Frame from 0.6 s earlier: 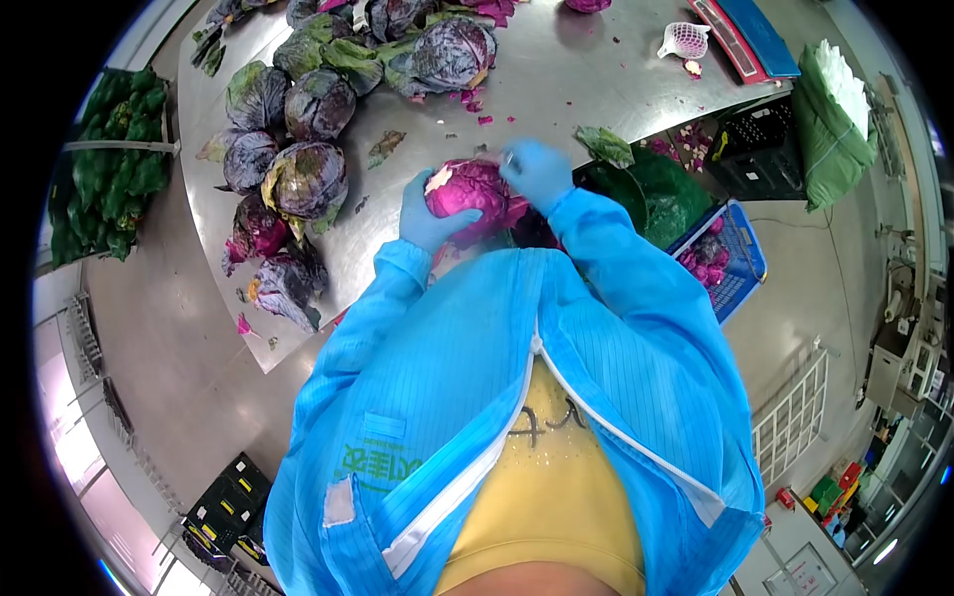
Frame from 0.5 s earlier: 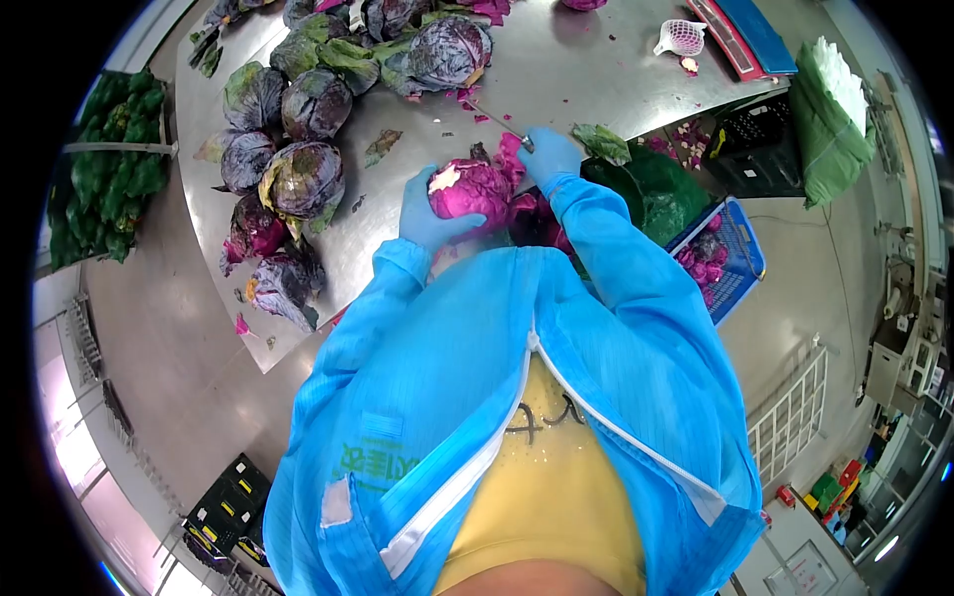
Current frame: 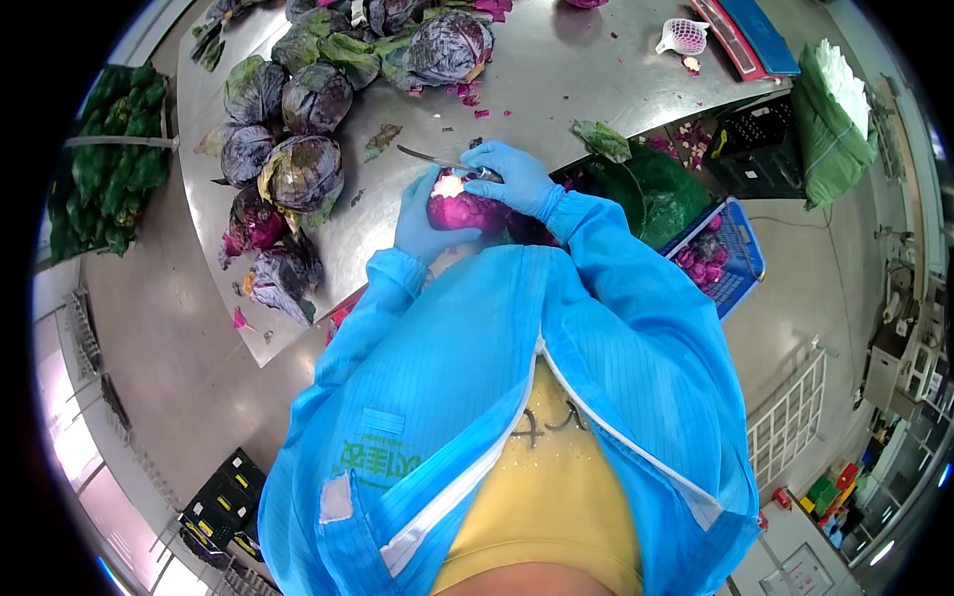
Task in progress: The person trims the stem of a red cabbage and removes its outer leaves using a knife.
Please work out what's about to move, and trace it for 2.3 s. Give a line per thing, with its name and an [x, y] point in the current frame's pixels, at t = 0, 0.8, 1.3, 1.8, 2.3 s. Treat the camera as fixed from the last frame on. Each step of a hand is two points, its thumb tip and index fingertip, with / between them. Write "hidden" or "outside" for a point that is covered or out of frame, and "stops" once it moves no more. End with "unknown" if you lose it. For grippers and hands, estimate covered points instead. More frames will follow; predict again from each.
peeled red cabbage: [467, 207] [448, 201] [440, 190] [443, 190] [434, 191]
knife: [444, 162] [508, 176] [479, 175] [515, 173] [491, 161]
magenta cabbage leaf piece: [509, 153] [508, 155] [508, 155] [503, 165] [531, 139]
left hand: [477, 239]/[432, 167] [446, 213]/[425, 180] [393, 190]/[447, 179] [401, 191]/[447, 179] [392, 195]/[446, 183]
right hand: [467, 191]/[470, 171] [493, 184]/[505, 165] [467, 219]/[484, 165] [508, 183]/[513, 171] [468, 178]/[487, 145]

